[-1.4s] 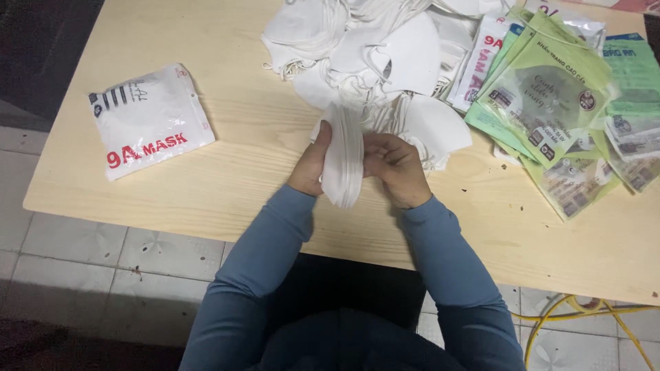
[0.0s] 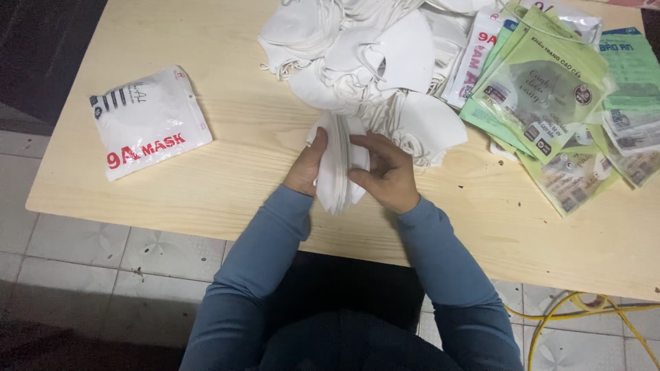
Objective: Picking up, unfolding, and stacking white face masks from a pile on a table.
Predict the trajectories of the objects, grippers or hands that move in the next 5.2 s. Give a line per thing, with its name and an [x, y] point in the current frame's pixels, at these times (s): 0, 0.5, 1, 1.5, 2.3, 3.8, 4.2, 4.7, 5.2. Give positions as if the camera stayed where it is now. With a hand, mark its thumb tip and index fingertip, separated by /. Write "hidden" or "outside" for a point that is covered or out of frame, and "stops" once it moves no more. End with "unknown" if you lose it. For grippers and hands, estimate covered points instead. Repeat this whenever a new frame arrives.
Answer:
stack of folded white face masks: [338, 162] [340, 163] [339, 162] [338, 162] [340, 160] [344, 161] [344, 160] [328, 149] [316, 150]
left hand: [327, 131]/[352, 125] [328, 128]/[351, 120] [326, 124]/[348, 117] [325, 125]/[346, 117] [329, 127]/[348, 119] [334, 127]/[344, 119] [336, 126]/[344, 119] [309, 122]/[337, 118] [298, 119]/[336, 123]
right hand: [346, 172]/[353, 138] [348, 167]/[352, 144] [359, 161]/[355, 139] [354, 165]/[353, 139] [369, 154]/[362, 130] [361, 161]/[362, 134] [364, 156]/[367, 125] [427, 118]/[432, 97] [434, 128]/[467, 107]

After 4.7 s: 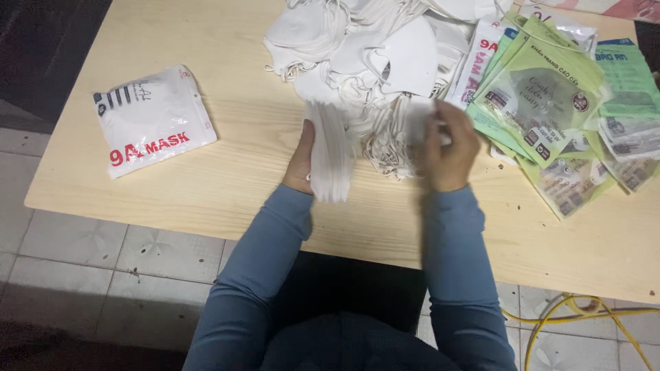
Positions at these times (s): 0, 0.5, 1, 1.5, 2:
stack of folded white face masks: [329, 151] [318, 152] [315, 155] [348, 170] [345, 182]
single white face mask: [421, 121] [423, 123] [423, 122] [358, 170] hidden
left hand: [311, 124]/[338, 120] [301, 121]/[338, 125] [296, 113]/[333, 135] [342, 127]/[363, 133] [358, 190]/[343, 143]
right hand: [428, 122]/[433, 102] [434, 132]/[466, 113] [459, 129]/[463, 118] [392, 142]/[386, 153] [367, 183]/[385, 127]

